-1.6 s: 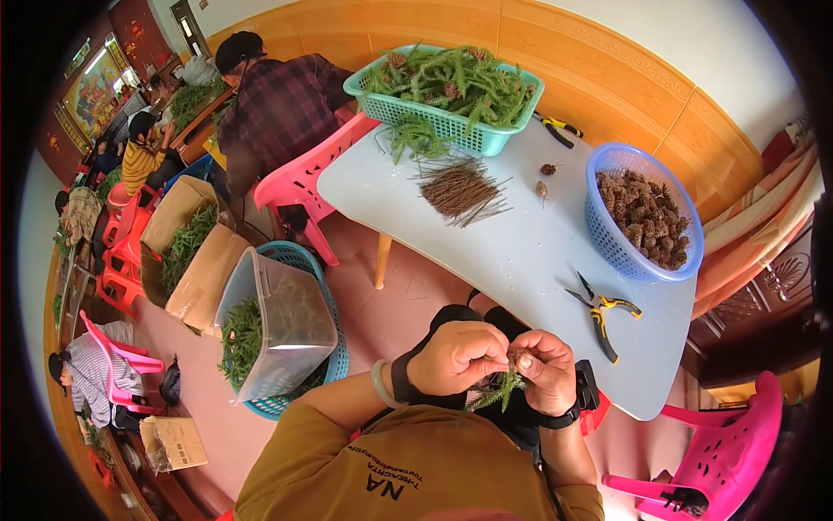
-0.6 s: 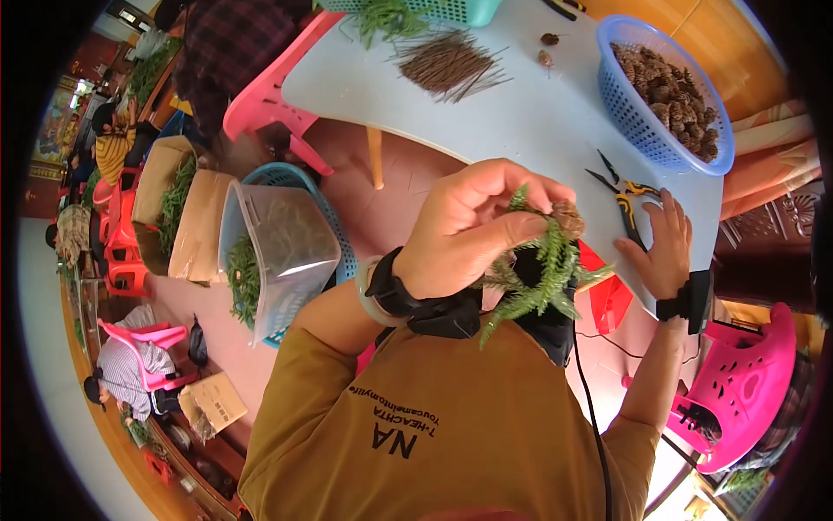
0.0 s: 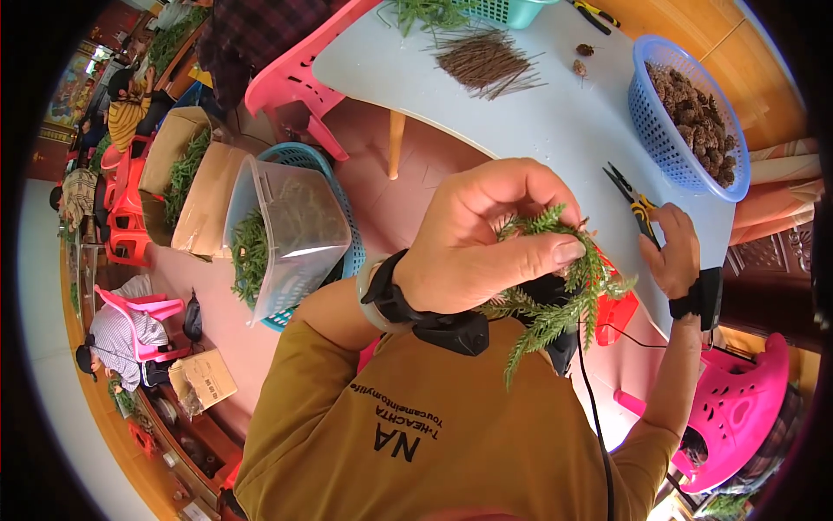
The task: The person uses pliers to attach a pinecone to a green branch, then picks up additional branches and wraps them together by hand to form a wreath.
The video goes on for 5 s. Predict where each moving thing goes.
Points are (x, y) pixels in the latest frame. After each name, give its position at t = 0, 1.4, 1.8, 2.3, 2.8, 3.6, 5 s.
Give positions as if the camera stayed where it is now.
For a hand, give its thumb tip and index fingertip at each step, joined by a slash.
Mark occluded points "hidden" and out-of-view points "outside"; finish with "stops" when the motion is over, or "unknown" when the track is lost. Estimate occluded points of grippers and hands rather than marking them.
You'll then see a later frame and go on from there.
small green wreath with pinecone: (557, 277) (557, 308) (554, 302) (526, 231) outside hidden outside
yellow and black needle-nose pliers: (640, 208) (623, 310) (619, 308) (639, 255) (652, 216) (637, 216) (643, 207)
left hand: (563, 250)/(569, 220) (565, 286)/(572, 266) (563, 279)/(566, 263) (528, 208)/(530, 199) outside outside (414, 20)/(400, 19)
right hand: (645, 240)/(654, 214) (621, 330)/(638, 323) (612, 332)/(632, 324) (626, 292)/(646, 278) (644, 245)/(659, 233) (632, 245)/(645, 228) (596, 243)/(610, 221)

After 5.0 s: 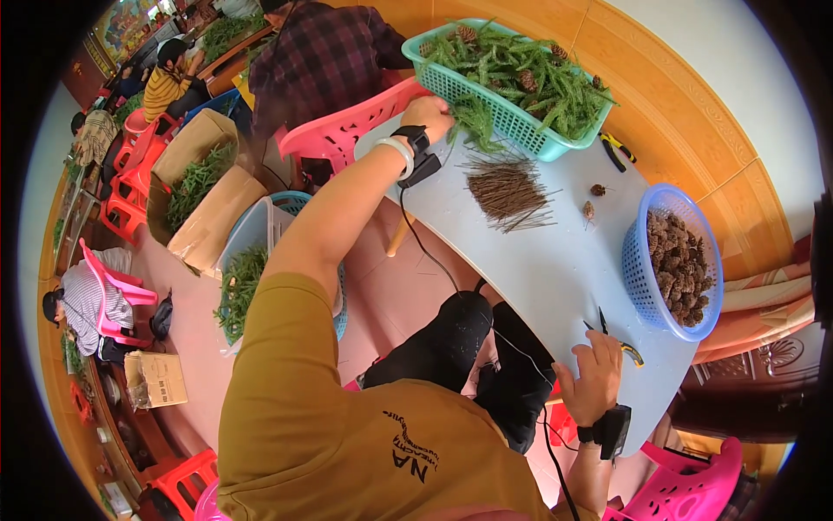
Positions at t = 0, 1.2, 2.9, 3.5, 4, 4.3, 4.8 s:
green fir branch: hidden (472, 134) (536, 328) (558, 390) (549, 406) (549, 418) (547, 407)
left hand: (455, 124)/(443, 117) (446, 141)/(461, 136) (481, 312)/(529, 308) (553, 364)/(567, 349) (544, 404)/(551, 392) (536, 407)/(553, 396) (525, 392)/(553, 385)
right hand: (563, 368)/(579, 352) (555, 366)/(569, 351) (557, 365)/(574, 339) (584, 399)/(588, 383) (582, 407)/(576, 387) (584, 408)/(576, 388) (586, 426)/(579, 391)

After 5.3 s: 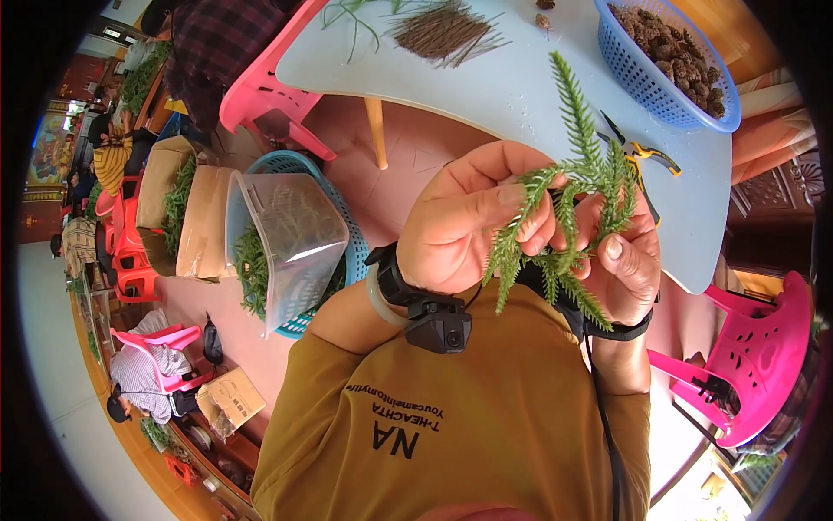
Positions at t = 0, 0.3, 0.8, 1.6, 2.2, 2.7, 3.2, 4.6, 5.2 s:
green fir branch: (579, 202) (571, 194) (573, 188) (569, 211) (553, 191) (499, 170) (448, 177) (501, 201) (524, 221)
small pale pinecone with wire: (543, 22) (543, 22) (543, 22) (543, 22) (543, 22) (543, 22) (554, 23) (585, 233) (574, 269)
left hand: (507, 182)/(551, 171) (521, 172)/(559, 159) (532, 168)/(558, 129) (532, 244)/(532, 230) (521, 235)/(532, 216) (469, 193)/(479, 183) (421, 184)/(441, 176) (484, 233)/(502, 190) (502, 257)/(523, 217)
right hand: (619, 244)/(605, 195) (619, 229)/(603, 182) (619, 220)/(594, 169) (619, 195)/(582, 163) (598, 200)/(563, 163) (592, 145)/(592, 129) (548, 25)/(565, 27) (623, 243)/(602, 195) (630, 262)/(586, 242)

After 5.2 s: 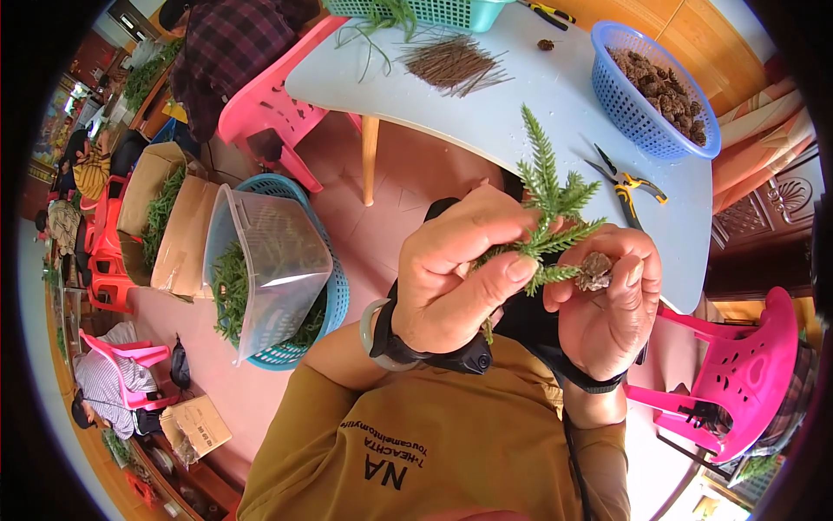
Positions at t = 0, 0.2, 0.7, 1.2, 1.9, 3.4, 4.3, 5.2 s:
green fir branch: (544, 228) (545, 232) (543, 243) (529, 229) (530, 226) (532, 238) (539, 240) (538, 248)
small pale pinecone with wire: (594, 271) (590, 269) (606, 275) (601, 303) (542, 263) (539, 250) (538, 249) (545, 259)
left hand: (522, 264)/(542, 225) (530, 273)/(543, 235) (523, 286)/(539, 241) (528, 260)/(527, 231) (521, 254)/(522, 229) (515, 266)/(521, 244) (521, 262)/(529, 239) (541, 275)/(542, 243)
right hand: (643, 260)/(598, 250) (644, 261)/(600, 250) (664, 266)/(618, 249) (657, 293)/(611, 263) (587, 264)/(555, 231) (583, 270)/(567, 244) (546, 296)/(572, 255) (530, 295)/(564, 220)

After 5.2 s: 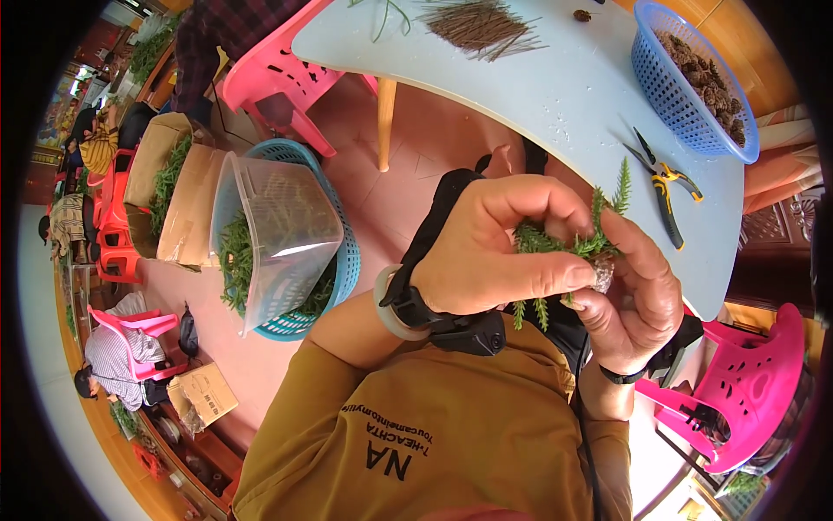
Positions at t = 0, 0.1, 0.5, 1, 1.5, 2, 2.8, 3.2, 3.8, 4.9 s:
green fir branch: (579, 244) (583, 239) (595, 238) (600, 236) (599, 246) (603, 241) (586, 245) (584, 256) (598, 269) (598, 250)
small pale pinecone with wire: (600, 272) (603, 268) (612, 265) (608, 272) (603, 286) (612, 288) (604, 274) (606, 282) (609, 296) (607, 281)
left hand: (581, 278)/(583, 237) (581, 274)/(585, 235) (580, 268)/(594, 231) (576, 266)/(582, 243) (583, 281)/(587, 259) (592, 277)/(592, 259) (594, 261)/(597, 239) (593, 277)/(595, 244) (589, 292)/(588, 263) (573, 279)/(583, 249)
right hand: (564, 297)/(612, 215) (563, 289)/(612, 213) (575, 281)/(624, 213) (579, 304)/(623, 222) (568, 312)/(615, 236) (572, 318)/(617, 243) (562, 289)/(608, 236) (563, 298)/(612, 241) (563, 324)/(619, 251) (600, 315)/(630, 261)

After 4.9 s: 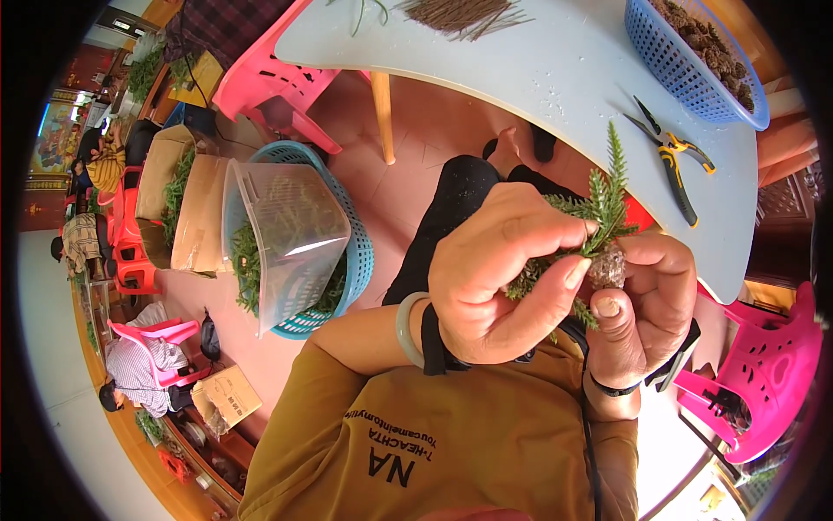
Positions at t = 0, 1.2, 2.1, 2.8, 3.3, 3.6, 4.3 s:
green fir branch: (592, 232) (586, 208) (587, 215) (597, 204) (601, 205) (599, 221) (588, 224)
small pale pinecone with wire: (605, 267) (601, 253) (597, 257) hidden hidden hidden (602, 242)
left hand: (566, 267)/(574, 232) (565, 250)/(583, 227) (568, 257)/(575, 237) (573, 273)/(589, 250) (581, 265)/(599, 233) (585, 258)/(597, 223) (571, 250)/(578, 213)
right hand: (598, 306)/(632, 244) (576, 269)/(609, 198) (595, 280)/(632, 211) (606, 268)/(617, 252) (629, 240)/(636, 236) (636, 237)/(640, 232) (582, 270)/(621, 223)

